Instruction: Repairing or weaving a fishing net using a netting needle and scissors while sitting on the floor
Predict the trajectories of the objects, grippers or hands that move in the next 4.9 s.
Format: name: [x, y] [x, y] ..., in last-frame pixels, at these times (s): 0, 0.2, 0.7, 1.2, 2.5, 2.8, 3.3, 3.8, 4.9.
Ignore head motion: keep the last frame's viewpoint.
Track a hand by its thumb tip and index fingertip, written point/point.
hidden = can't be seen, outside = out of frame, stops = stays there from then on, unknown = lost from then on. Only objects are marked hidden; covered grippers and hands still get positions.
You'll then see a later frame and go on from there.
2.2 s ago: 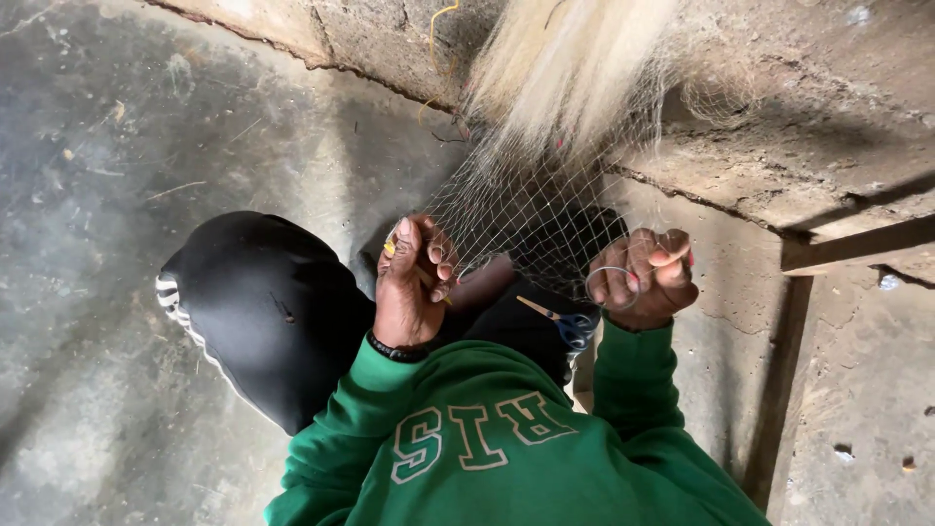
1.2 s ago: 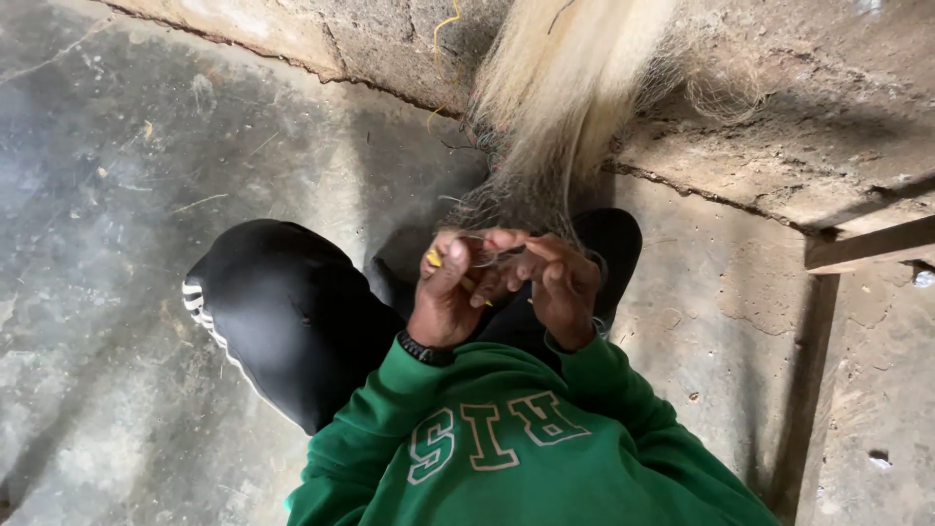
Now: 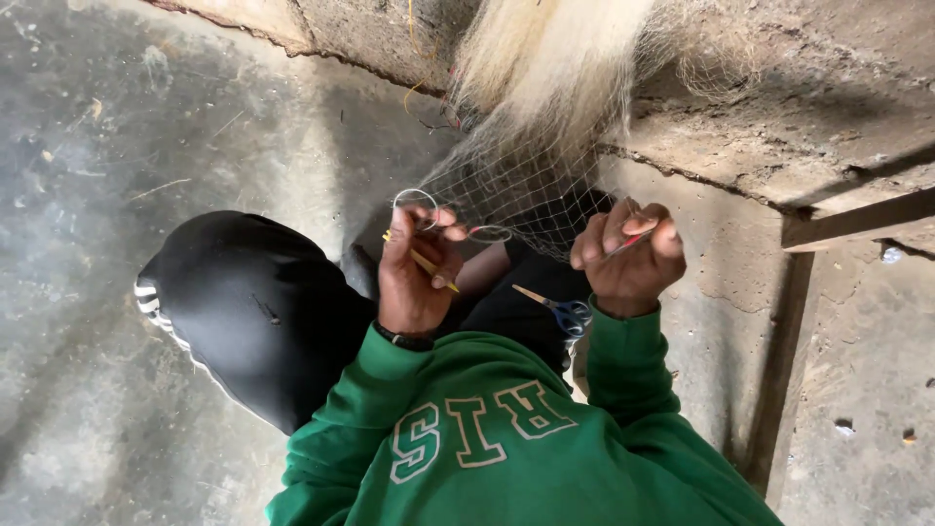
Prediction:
white fishing net with rings: [544, 120] [541, 119] [542, 101] [548, 92] [545, 97] [549, 109] [551, 95] [547, 95] [539, 98]
yellow netting needle: [422, 262] [480, 259] [501, 289] [528, 327] stops
left hand: [402, 211]/[430, 215] [513, 260]/[513, 252] [563, 346]/[558, 339] [521, 229]/[585, 243] [395, 190]/[425, 187] [407, 181]/[433, 181] [497, 222]/[538, 263] [492, 226]/[534, 229] [391, 206]/[416, 194]
right hand: [675, 230]/[639, 231] [648, 228]/[612, 228] [584, 238]/[554, 231] [574, 255]/[548, 228] [699, 199]/[689, 182] [635, 230]/[626, 226] [548, 248]/[532, 238] [538, 243]/[524, 236] [666, 169]/[641, 148]

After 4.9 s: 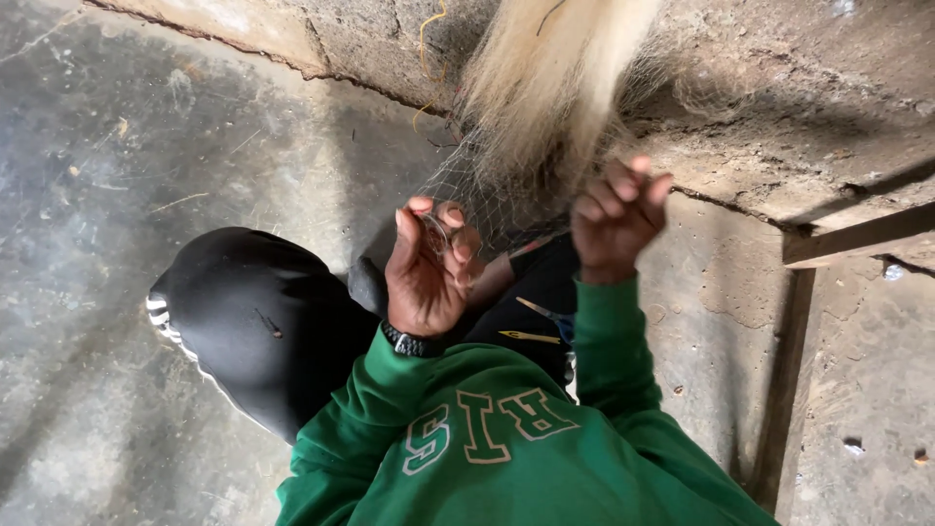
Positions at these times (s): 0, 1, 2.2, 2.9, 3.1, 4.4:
white fishing net with rings: [544, 117] [542, 105] [555, 94] [565, 117] [554, 129] [541, 138]
left hand: [404, 217]/[427, 205] [419, 219]/[447, 198] [434, 244]/[479, 252] [386, 209]/[413, 203] [404, 204]/[430, 200] [457, 226]/[483, 222]
right hand: [666, 183]/[642, 164] [685, 200]/[643, 184] [555, 237]/[513, 225] [705, 219]/[680, 182] [639, 199]/[618, 173] [655, 230]/[608, 204]

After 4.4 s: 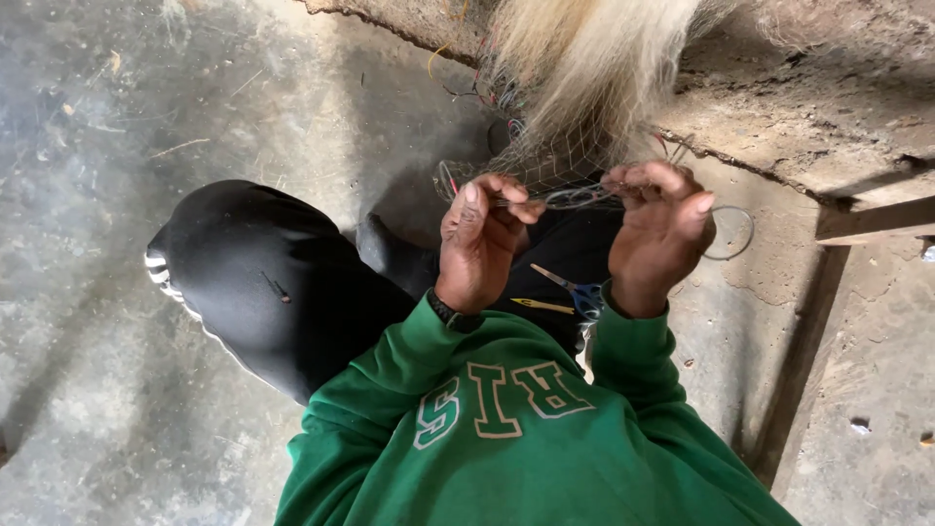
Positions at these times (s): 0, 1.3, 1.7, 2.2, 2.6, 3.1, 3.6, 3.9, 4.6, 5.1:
white fishing net with rings: [577, 91] [571, 100] [567, 102] [571, 104] [574, 101] [574, 75] [567, 88] [566, 95] [576, 79] [580, 71]
left hand: [474, 190]/[502, 186] [480, 203]/[501, 200] [474, 208]/[494, 205] [465, 201]/[486, 200] [506, 230]/[515, 206] [537, 204]/[549, 214] [446, 185]/[476, 185] [453, 184]/[474, 191] [486, 190]/[521, 195] [489, 197]/[517, 195]
right hand: [701, 206]/[648, 173] [678, 215]/[640, 189] [620, 225]/[628, 179] [619, 220]/[614, 187] [615, 221]/[608, 193] [550, 183]/[544, 126] [710, 223]/[658, 186] [670, 181]/[642, 201] [519, 254]/[508, 221] [513, 245]/[504, 216]

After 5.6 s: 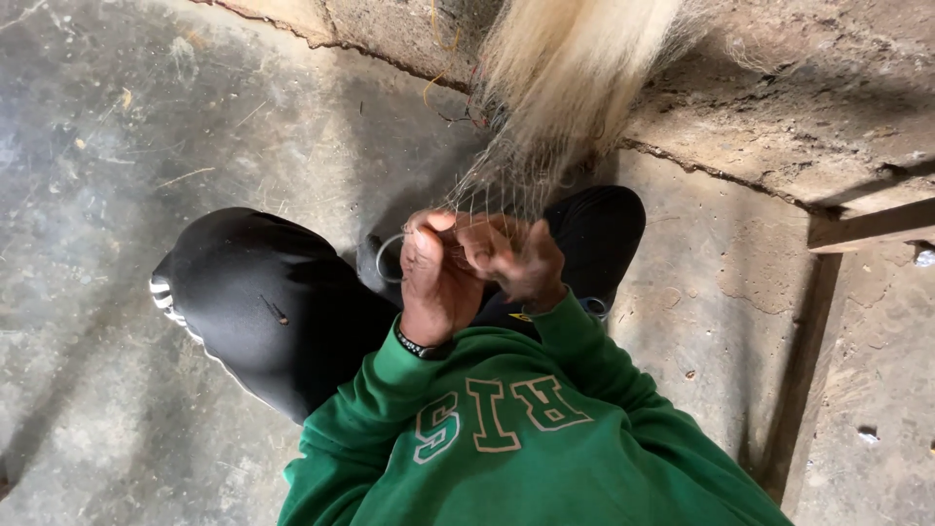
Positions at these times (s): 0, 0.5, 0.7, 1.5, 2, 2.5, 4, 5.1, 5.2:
white fishing net with rings: [555, 105] [552, 121] [554, 121] [560, 105] [553, 109] [567, 111] [548, 112] [557, 126] [557, 122]
left hand: [417, 234]/[443, 216] [392, 203]/[419, 185] [395, 195]/[424, 178] [469, 220]/[495, 213] [392, 238]/[437, 228] [373, 203]/[406, 180] [411, 241]/[439, 237] [381, 221]/[390, 181] [381, 222]/[390, 181]
right hand: [546, 226]/[479, 223] [690, 184]/[667, 175] [695, 197]/[669, 186] [559, 235]/[531, 201] [545, 209]/[503, 191] [639, 193]/[595, 142] [567, 196]/[531, 166] [662, 227]/[666, 222] [669, 230]/[676, 222]

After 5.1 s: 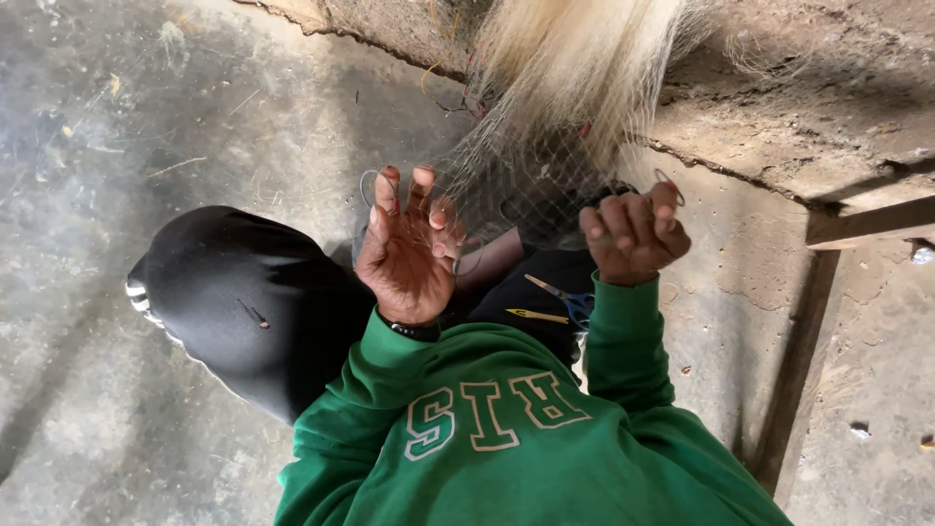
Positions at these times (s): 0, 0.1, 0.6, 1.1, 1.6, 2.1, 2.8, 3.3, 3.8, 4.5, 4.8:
white fishing net with rings: [562, 114] [563, 110] [564, 107] [566, 99] [559, 93] [549, 95] [554, 109] [552, 106] [559, 106] [569, 110] [565, 99]
left hand: [379, 211]/[389, 169] [379, 212]/[389, 170] [381, 213]/[390, 170] [459, 198]/[451, 190] [495, 222]/[527, 217] [432, 213]/[460, 216] [437, 215]/[461, 217] [433, 220]/[456, 220] [441, 224]/[465, 232] [396, 202]/[418, 200] [463, 198]/[509, 214]
right hand: [667, 220]/[672, 215] [675, 224]/[682, 216] [680, 264]/[685, 253] [636, 277]/[592, 247] [522, 267]/[503, 231] [546, 270]/[509, 253] [678, 198]/[656, 208] [547, 202]/[540, 225] [575, 172]/[501, 172] [660, 245]/[658, 263] [574, 275]/[566, 280]

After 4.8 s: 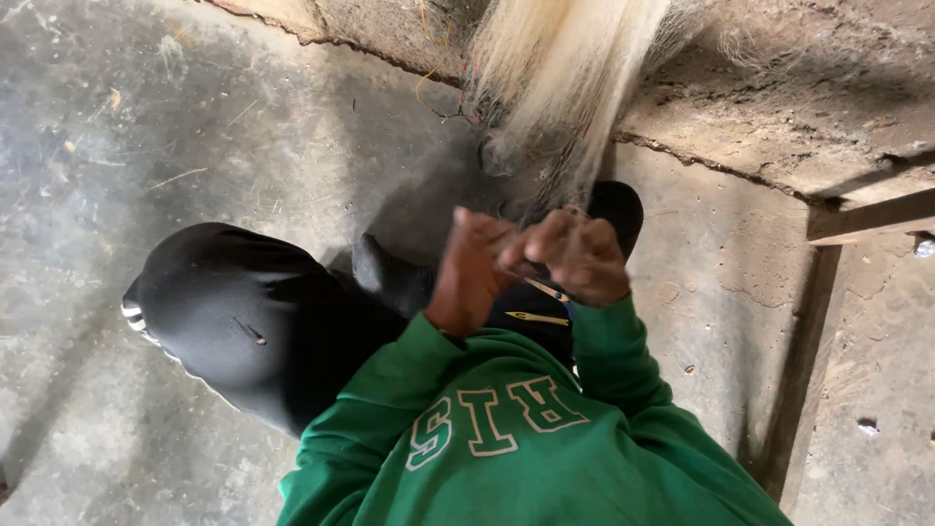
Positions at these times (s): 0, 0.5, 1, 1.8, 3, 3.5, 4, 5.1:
left hand: [457, 203]/[504, 218] [500, 224]/[546, 209] [414, 230]/[438, 223] [425, 227]/[449, 217] [527, 233]/[563, 258] [474, 234]/[489, 246] [403, 213]/[428, 219] [477, 214]/[551, 220]
right hand: [568, 278]/[560, 282] [520, 272]/[521, 271] [530, 246]/[499, 255] [721, 239]/[719, 237] [540, 268]/[529, 215] [604, 228]/[548, 172] [738, 197]/[729, 170] [538, 259]/[511, 244]

